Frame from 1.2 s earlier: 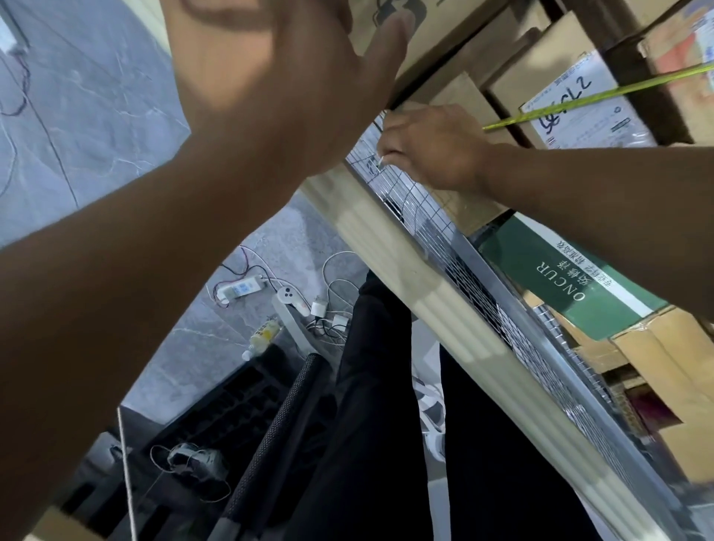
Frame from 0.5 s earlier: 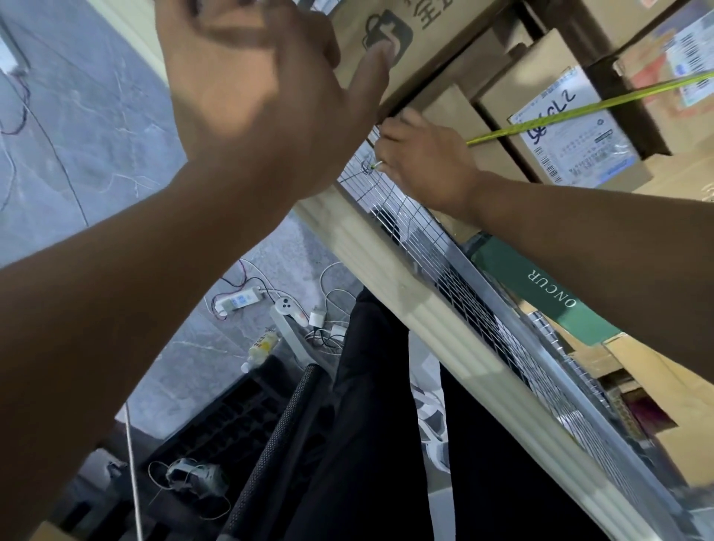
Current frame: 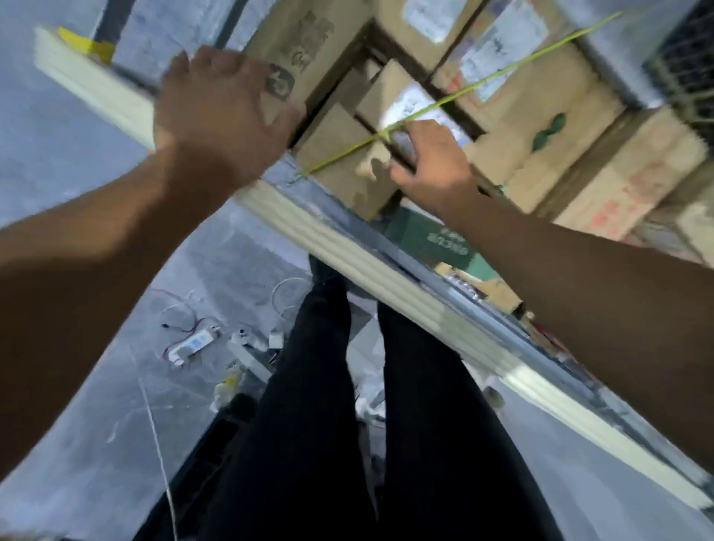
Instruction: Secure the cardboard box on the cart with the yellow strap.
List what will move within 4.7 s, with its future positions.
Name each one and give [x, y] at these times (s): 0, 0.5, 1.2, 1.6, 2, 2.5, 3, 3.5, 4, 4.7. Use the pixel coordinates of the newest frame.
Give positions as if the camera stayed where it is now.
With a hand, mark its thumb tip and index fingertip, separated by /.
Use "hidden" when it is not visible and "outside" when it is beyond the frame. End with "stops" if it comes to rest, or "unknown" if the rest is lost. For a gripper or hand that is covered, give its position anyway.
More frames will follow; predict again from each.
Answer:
yellow elastic strap with hooks: [457, 95] [457, 95] outside [690, 205] [600, 216] [541, 200] [543, 197] [552, 205] [550, 200] [553, 199]
left hand: [296, 95]/[252, 88] outside outside outside [634, 385]/[625, 382] [558, 364]/[553, 363] [554, 358]/[550, 354] [561, 374]/[554, 370] [558, 361]/[552, 356] [558, 363]/[555, 358]
right hand: [393, 165]/[407, 139] outside outside outside [664, 392]/[661, 390] [680, 426]/[675, 404] [692, 426]/[680, 422] [685, 425]/[679, 410] [691, 429]/[677, 413] [678, 424]/[675, 410]

